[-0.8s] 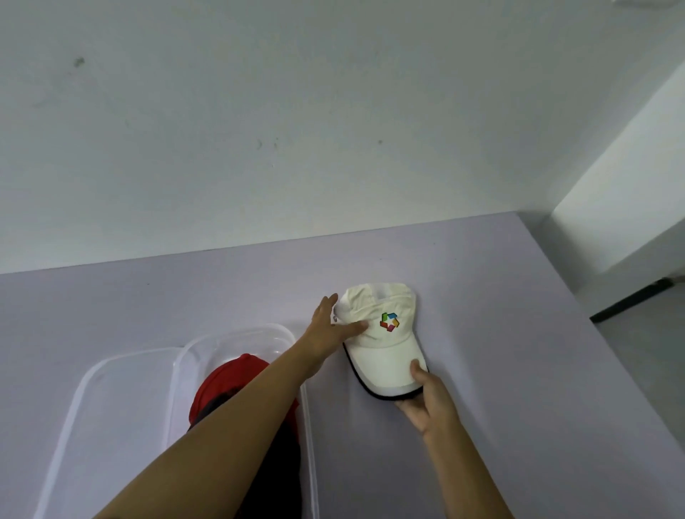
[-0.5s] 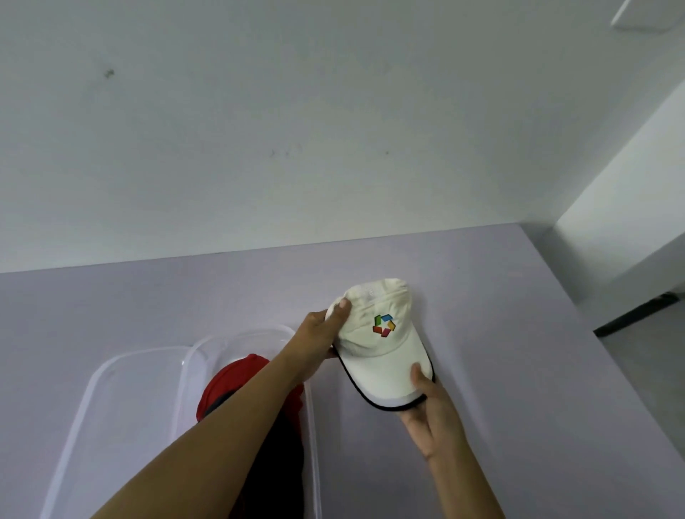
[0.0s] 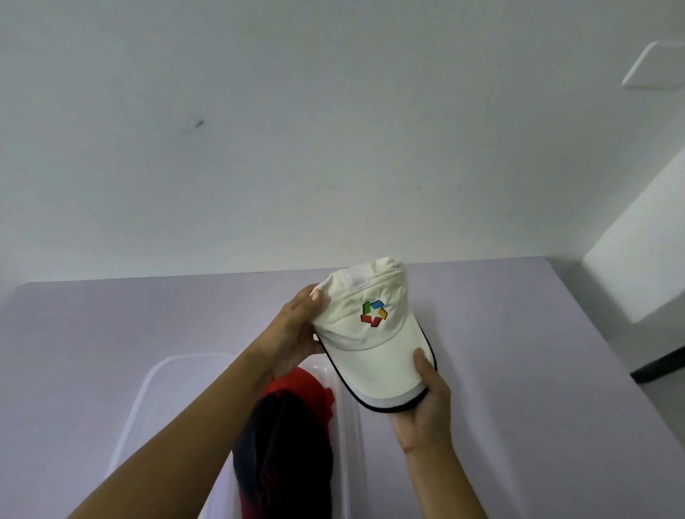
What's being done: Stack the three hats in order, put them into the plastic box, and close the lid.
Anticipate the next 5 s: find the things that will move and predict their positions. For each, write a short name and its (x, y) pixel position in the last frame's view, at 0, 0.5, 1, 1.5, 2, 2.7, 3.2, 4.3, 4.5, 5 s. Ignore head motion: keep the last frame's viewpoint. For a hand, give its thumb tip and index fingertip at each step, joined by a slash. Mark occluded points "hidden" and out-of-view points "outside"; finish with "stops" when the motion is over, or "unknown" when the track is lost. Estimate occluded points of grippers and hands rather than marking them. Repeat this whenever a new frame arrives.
white cap with colorful logo: (374, 330) (273, 314) (231, 298) (265, 356) (266, 355) (274, 358) (268, 355) (264, 362) stops
stacked red and navy caps: (286, 444) (286, 444) (286, 444) (272, 462) (272, 455) stops
clear plastic lid: (171, 423) (171, 423) (171, 423) (171, 423) (171, 423) (171, 423) (171, 423) (171, 423) (171, 423) (169, 465)
left hand: (338, 302)/(346, 297) (257, 323)/(273, 290) (226, 313)/(221, 298) (254, 371)/(263, 355) (254, 386)/(273, 364) (256, 358)/(256, 351) (246, 376)/(256, 371) (253, 376)/(249, 368) (177, 407)/(147, 399) (144, 484)/(88, 505)
right hand: (405, 349)/(395, 324) (311, 346)/(313, 326) (259, 453)/(290, 366) (246, 477)/(269, 379) (304, 370)/(312, 330) (306, 362)/(313, 352) (337, 391)/(315, 374) (294, 370)/(309, 359) (273, 434)/(284, 397) outside/(268, 442)

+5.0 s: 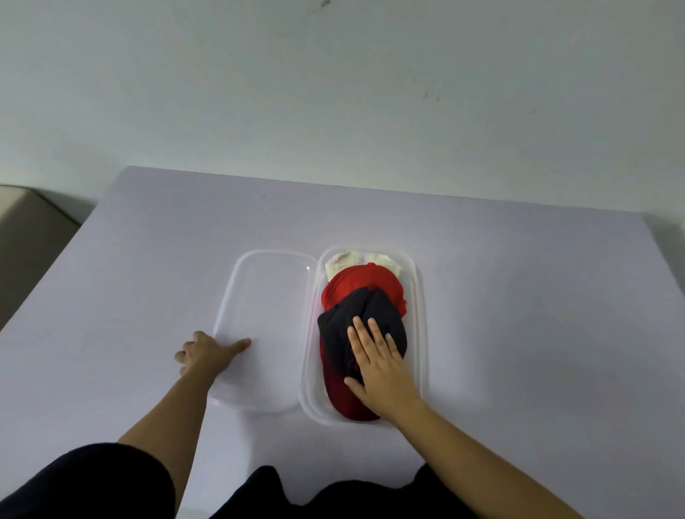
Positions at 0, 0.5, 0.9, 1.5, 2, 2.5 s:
clear plastic lid: (263, 330) (246, 214) (367, 307) (364, 328) (362, 329) (378, 300)
clear plastic box: (364, 338) (364, 338) (364, 338) (364, 338) (364, 338) (374, 316)
left hand: (247, 338)/(203, 345) (205, 259)/(167, 213) (324, 301)/(303, 290) (323, 321)/(315, 298) (328, 325)/(312, 296) (337, 356)/(326, 341)
right hand: (344, 387)/(355, 324) (349, 331)/(371, 294) (409, 312)/(431, 299) (402, 326)/(424, 311) (396, 325)/(428, 311) (405, 367)/(409, 356)

